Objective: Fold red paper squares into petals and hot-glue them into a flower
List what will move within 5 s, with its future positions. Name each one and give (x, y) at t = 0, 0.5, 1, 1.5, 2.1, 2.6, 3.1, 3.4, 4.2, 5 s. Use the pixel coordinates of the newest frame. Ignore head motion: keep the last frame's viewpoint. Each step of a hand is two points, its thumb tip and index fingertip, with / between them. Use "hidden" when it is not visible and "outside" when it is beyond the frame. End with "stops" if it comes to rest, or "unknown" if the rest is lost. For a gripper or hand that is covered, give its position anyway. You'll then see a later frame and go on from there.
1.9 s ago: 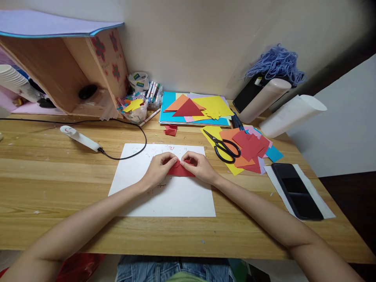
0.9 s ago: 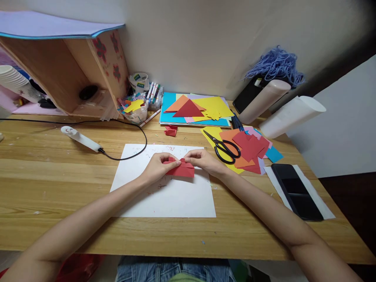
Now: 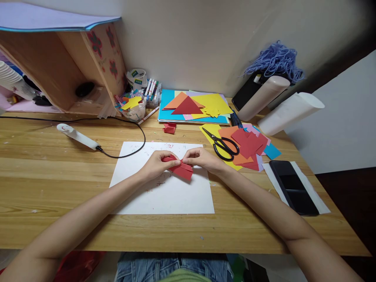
left hand: (181, 162)/(179, 165) (179, 159)/(179, 162) (180, 158)/(179, 161) (180, 158)/(180, 161) (180, 160)/(179, 162) (180, 158)/(179, 162) (179, 158)/(176, 161) (179, 159)/(176, 163) (180, 160)/(178, 162) (180, 162)/(177, 152)

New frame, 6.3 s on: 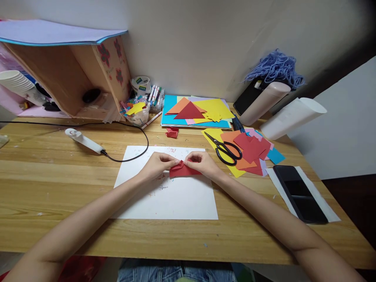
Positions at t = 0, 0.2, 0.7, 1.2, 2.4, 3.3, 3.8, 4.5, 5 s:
left hand: (181, 162)/(181, 164) (180, 162)/(180, 166) (181, 166)/(180, 172) (181, 162)/(181, 164) (180, 166)/(181, 169) (181, 166)/(180, 155) (183, 169)/(182, 159) (183, 166)/(180, 157) (182, 161)/(182, 159)
right hand: (185, 163)/(185, 165) (184, 163)/(185, 165) (185, 168)/(185, 169) (185, 162)/(186, 163) (184, 167)/(184, 168) (185, 163)/(185, 165) (185, 166)/(184, 168) (184, 165)/(184, 167) (187, 158)/(184, 154)

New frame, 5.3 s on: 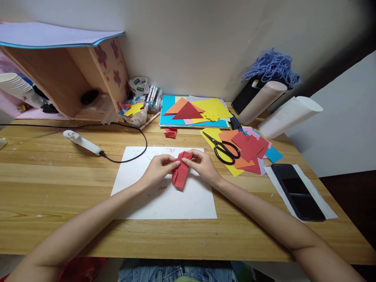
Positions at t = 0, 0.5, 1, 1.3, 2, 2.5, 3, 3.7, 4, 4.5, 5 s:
red paper square with folds: (182, 170) (182, 173) (180, 171) (177, 169) (175, 160) (178, 163) (178, 164) (177, 163) (177, 164) (178, 164) (178, 174)
left hand: (182, 163)/(180, 166) (180, 162)/(180, 167) (180, 161)/(180, 164) (179, 161)/(179, 161) (178, 158)/(175, 153) (180, 163)/(175, 154) (180, 163)/(175, 155) (179, 163)/(174, 154) (179, 164)/(174, 156) (179, 164)/(175, 156) (179, 168)/(179, 167)
right hand: (184, 160)/(183, 159) (187, 163)/(179, 161) (191, 161)/(179, 158) (184, 160)/(183, 163) (183, 161)/(183, 161) (183, 162)/(183, 164) (182, 163)/(183, 164) (180, 167)/(186, 172) (181, 167)/(186, 173) (181, 166)/(183, 173) (182, 162)/(183, 165)

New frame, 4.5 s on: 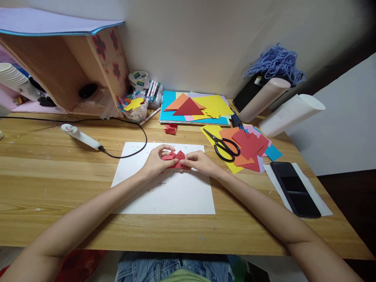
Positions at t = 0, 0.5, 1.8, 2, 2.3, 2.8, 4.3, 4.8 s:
red paper square with folds: (177, 161) (177, 170) (178, 159) (177, 160) (177, 160) (178, 159) (177, 163) (178, 163)
left hand: (179, 160)/(175, 152) (179, 164)/(178, 163) (180, 158)/(181, 157) (181, 158)/(181, 158) (179, 157)/(180, 158) (180, 158)/(181, 159) (182, 161)/(179, 164) (182, 164)/(179, 154)
right hand: (181, 162)/(182, 170) (181, 159)/(183, 161) (187, 159)/(178, 153) (188, 160)/(178, 154) (187, 161)/(177, 154) (182, 158)/(181, 158) (180, 164)/(186, 166) (181, 162)/(184, 164)

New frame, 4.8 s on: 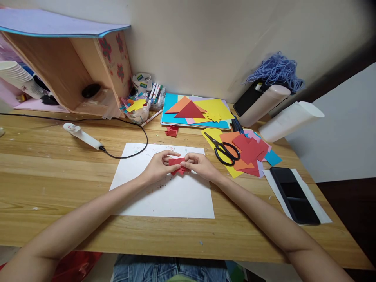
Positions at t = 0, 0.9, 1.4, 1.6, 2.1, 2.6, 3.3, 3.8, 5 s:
red paper square with folds: (178, 165) (179, 165) (175, 163) (176, 158) (175, 160) (175, 159) (176, 158) (181, 152) (183, 153)
left hand: (183, 166)/(180, 156) (182, 166)/(178, 159) (179, 164)/(179, 154) (180, 161)/(177, 153) (181, 163)/(175, 151) (180, 162)/(175, 152) (181, 166)/(177, 156) (182, 163)/(183, 164) (179, 160)/(179, 160)
right hand: (181, 164)/(184, 167) (181, 163)/(185, 166) (182, 161)/(184, 167) (183, 158)/(185, 165) (181, 163)/(183, 167) (184, 158)/(183, 166) (182, 161)/(184, 166) (187, 154)/(187, 161) (184, 158)/(180, 158)

